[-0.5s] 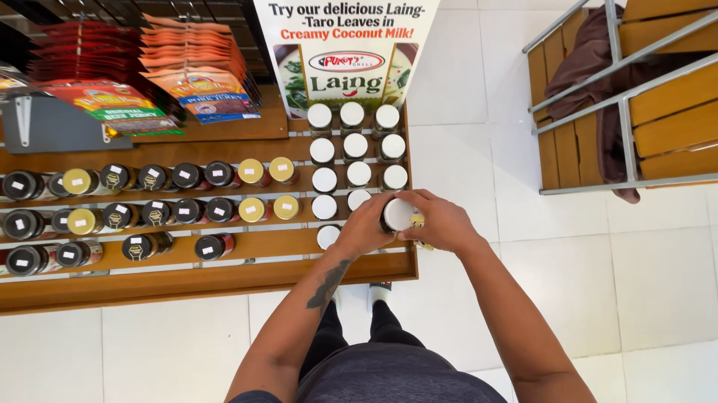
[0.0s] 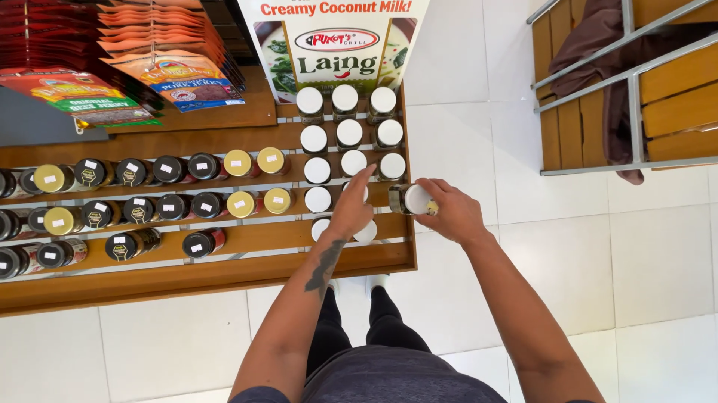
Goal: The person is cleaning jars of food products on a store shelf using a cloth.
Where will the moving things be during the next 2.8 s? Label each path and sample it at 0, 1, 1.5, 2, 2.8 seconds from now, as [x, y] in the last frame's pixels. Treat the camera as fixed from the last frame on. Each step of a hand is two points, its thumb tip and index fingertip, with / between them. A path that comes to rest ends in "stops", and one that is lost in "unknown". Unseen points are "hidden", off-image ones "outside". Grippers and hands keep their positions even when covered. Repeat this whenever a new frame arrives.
white-lidded glass jar: [413, 199] [393, 198] [401, 203] stops
white-lidded glass jar: [392, 167] [392, 167] [392, 167] [400, 166] [376, 167]
yellow cleaning cloth: [433, 207] hidden hidden hidden [409, 129]
left hand: [369, 211]/[376, 165] [356, 215]/[364, 191] [367, 203]/[374, 179] [392, 186]/[384, 150] [391, 198]/[364, 150]
right hand: [418, 220]/[419, 181] [398, 216]/[402, 182] [382, 182]/[396, 148] [405, 180]/[411, 152] [398, 137]/[396, 122]

